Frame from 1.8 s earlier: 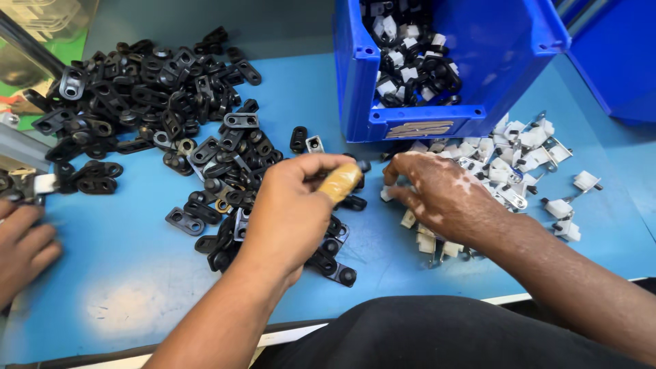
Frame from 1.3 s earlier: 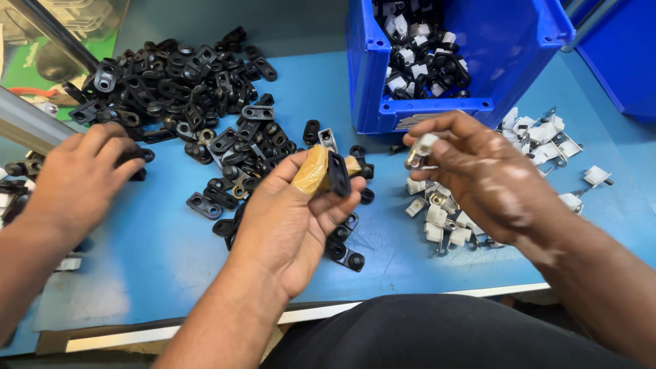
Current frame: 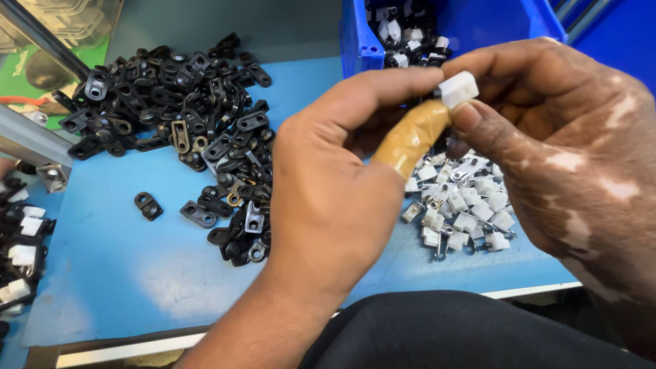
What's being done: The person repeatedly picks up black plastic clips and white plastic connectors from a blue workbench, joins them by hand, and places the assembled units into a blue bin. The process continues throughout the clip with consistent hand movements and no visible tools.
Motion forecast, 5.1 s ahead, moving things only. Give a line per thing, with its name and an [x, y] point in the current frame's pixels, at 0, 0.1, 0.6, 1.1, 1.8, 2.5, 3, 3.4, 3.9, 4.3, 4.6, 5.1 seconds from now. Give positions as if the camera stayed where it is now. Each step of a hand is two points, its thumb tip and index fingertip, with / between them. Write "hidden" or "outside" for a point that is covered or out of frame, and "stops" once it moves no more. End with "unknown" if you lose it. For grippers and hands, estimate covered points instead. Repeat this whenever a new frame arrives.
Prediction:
black plastic clip: [436, 100] [423, 108] [458, 82] [473, 87] [478, 88] [441, 82] hidden hidden hidden hidden hidden hidden
white connector with metal plate: [457, 90] [443, 106] [485, 81] [538, 73] [465, 134] [457, 90] hidden hidden hidden hidden hidden hidden
black plastic clip: hidden hidden hidden hidden hidden hidden [368, 182] [403, 153] [417, 143] [470, 118] [470, 94] [484, 123]
white connector with metal plate: [411, 184] [411, 184] [411, 184] [411, 184] [411, 184] [411, 184] [407, 177] [432, 143] [443, 144] hidden hidden hidden
left hand: [425, 123]/[425, 86] [404, 125]/[396, 98] [430, 127]/[436, 90] [453, 72]/[453, 43] [448, 87]/[447, 49] [380, 240]/[370, 204] [355, 167]/[366, 157] [381, 149]/[409, 157] [393, 127]/[417, 150] [474, 120]/[475, 58] [445, 99]/[461, 46] [451, 121]/[475, 80]
right hand: [460, 116]/[461, 77] [447, 130]/[460, 81] [474, 113]/[500, 66] [500, 79]/[501, 64] [432, 155]/[495, 86] [454, 162]/[453, 122] [405, 184]/[410, 175] [434, 162]/[446, 130] [450, 163]/[444, 126] [486, 96]/[491, 59] [493, 109]/[533, 51] [508, 95]/[513, 63]

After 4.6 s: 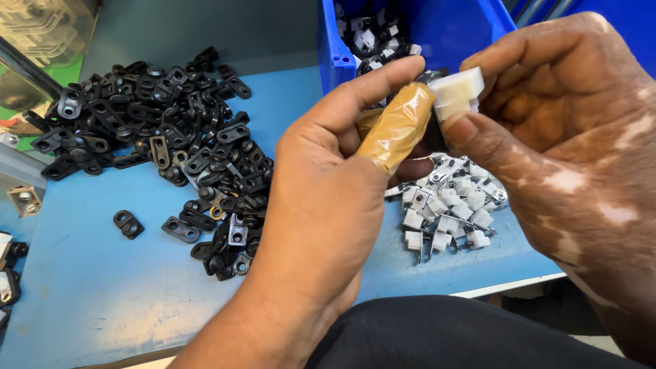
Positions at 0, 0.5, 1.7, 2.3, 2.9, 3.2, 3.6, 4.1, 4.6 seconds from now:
black plastic clip: [433, 108] [448, 133] [440, 122] [454, 101] [381, 121] [385, 108] [390, 91] [482, 102] [433, 143]
white connector with metal plate: [457, 92] [474, 100] [481, 81] [488, 84] [359, 143] [319, 161] [426, 136] [526, 114] [462, 145]
left hand: [411, 113]/[422, 63] [419, 133]/[437, 94] [410, 123]/[417, 98] [412, 131]/[415, 94] [332, 132]/[334, 93] [321, 135]/[298, 79] [380, 124]/[368, 71] [446, 100]/[432, 60] [359, 157]/[352, 149]
right hand: [454, 121]/[484, 68] [466, 107]/[469, 78] [458, 111]/[470, 56] [466, 113]/[495, 59] [352, 127]/[373, 115] [340, 142]/[358, 134] [409, 146]/[424, 106] [469, 148]/[519, 97] [450, 149]/[471, 79]

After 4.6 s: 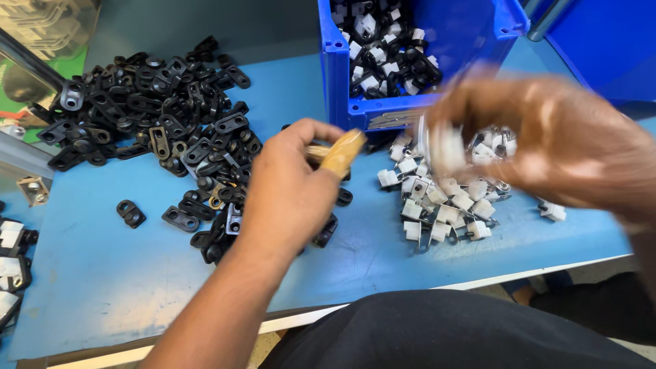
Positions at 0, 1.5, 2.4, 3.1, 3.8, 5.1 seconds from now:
black plastic clip: hidden [400, 142] [401, 137] [445, 91] [366, 123] [418, 44]
white connector with metal plate: [387, 178] [430, 114] [447, 105] [503, 76] [416, 122] [465, 46]
left hand: [349, 156]/[343, 148] [374, 121]/[388, 139] [379, 118]/[377, 95] [406, 117]/[396, 56] [333, 96]/[337, 74] [337, 167]/[323, 162]
right hand: [440, 150]/[463, 75] [422, 142]/[413, 104] [424, 143]/[449, 100] [435, 110]/[448, 91] [373, 182]/[407, 114] [425, 185]/[411, 134]

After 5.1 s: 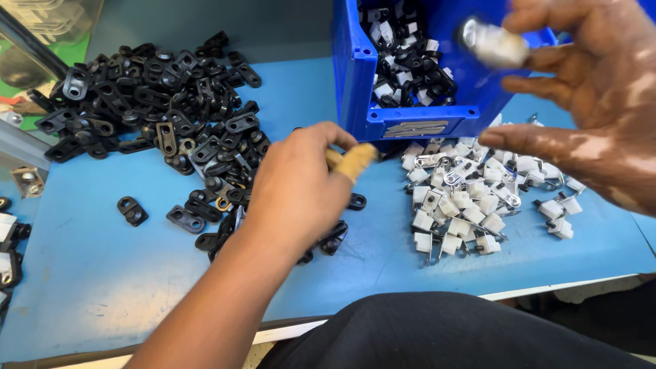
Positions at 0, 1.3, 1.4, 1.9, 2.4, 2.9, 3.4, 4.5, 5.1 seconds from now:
black plastic clip: hidden [325, 186] [324, 185] [346, 187] [394, 141] [452, 131] [431, 133] [477, 110] [476, 102]
white connector with metal plate: hidden hidden hidden [383, 154] [417, 142] [475, 97] [453, 107] [523, 78] [523, 88]
left hand: [366, 158]/[349, 152] [309, 187]/[328, 161] [309, 187]/[326, 162] [329, 174]/[344, 161] [374, 126]/[397, 148] [443, 124]/[447, 65] [421, 119]/[420, 74] [443, 104]/[432, 71] [482, 50]/outside
right hand: [461, 180]/[448, 128] [368, 203]/[367, 181] [369, 191]/[375, 166] [381, 169]/[386, 144] [426, 150]/[414, 117] [480, 127]/[474, 86] [476, 132]/[484, 85] [508, 114]/[539, 69] [505, 94]/[543, 51]

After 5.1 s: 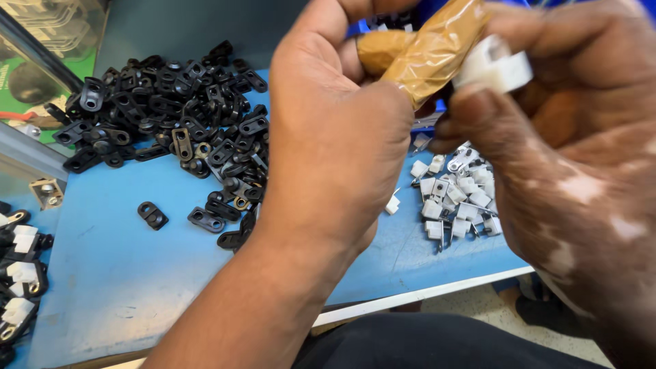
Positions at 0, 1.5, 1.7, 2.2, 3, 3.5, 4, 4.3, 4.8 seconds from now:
black plastic clip: hidden hidden hidden [409, 126] [460, 114] [443, 91] [457, 99] [457, 108] [420, 91]
white connector with metal plate: [393, 204] [393, 204] [399, 191] [455, 77] hidden hidden hidden hidden hidden
left hand: [453, 36]/outside [364, 218]/[351, 188] [367, 190]/[364, 180] [385, 116]/[402, 94] [416, 104]/[425, 77] [408, 92]/[418, 51] [435, 75]/[443, 27] [459, 47]/outside [395, 99]/[381, 52]
right hand: [474, 77]/[509, 33] [398, 206]/[388, 163] [390, 209]/[382, 184] [442, 123]/[437, 93] [464, 81]/[458, 52] [459, 64]/[476, 26] [486, 70]/[496, 28] [470, 68]/[477, 23] [433, 104]/[465, 40]

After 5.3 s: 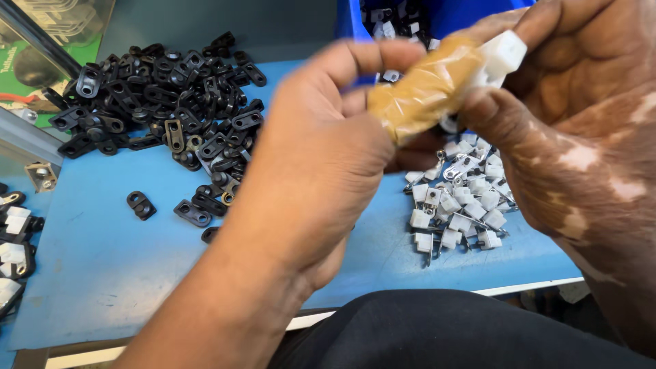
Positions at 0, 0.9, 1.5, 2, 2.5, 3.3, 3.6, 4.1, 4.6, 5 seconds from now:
black plastic clip: [453, 115] [464, 99] [450, 123] [427, 86] [456, 91] [430, 142] hidden hidden hidden hidden
white connector with metal plate: [499, 57] [520, 78] [473, 122] [442, 105] [445, 119] [448, 143] hidden hidden hidden hidden
black plastic clip: hidden hidden hidden hidden hidden hidden hidden [346, 119] [441, 113] [459, 99]
white connector with metal plate: [373, 153] [373, 153] [373, 153] [373, 153] [373, 153] [373, 153] [373, 153] [387, 145] [476, 85] [485, 88]
left hand: [431, 102]/[430, 63] [412, 104]/[433, 65] [450, 86]/[429, 63] [434, 35]/[447, 4] [420, 120]/[439, 74] [387, 104]/[397, 92] [330, 108]/[310, 91] [342, 103]/[351, 93] [415, 92]/[425, 108] [435, 80]/[457, 101]
right hand: [461, 97]/[511, 50] [477, 92]/[502, 72] [450, 135]/[461, 106] [416, 134]/[475, 92] [405, 134]/[469, 93] [428, 170]/[427, 117] [450, 127]/[462, 103] [391, 154]/[380, 133] [447, 96]/[466, 68] [490, 100]/[498, 70]

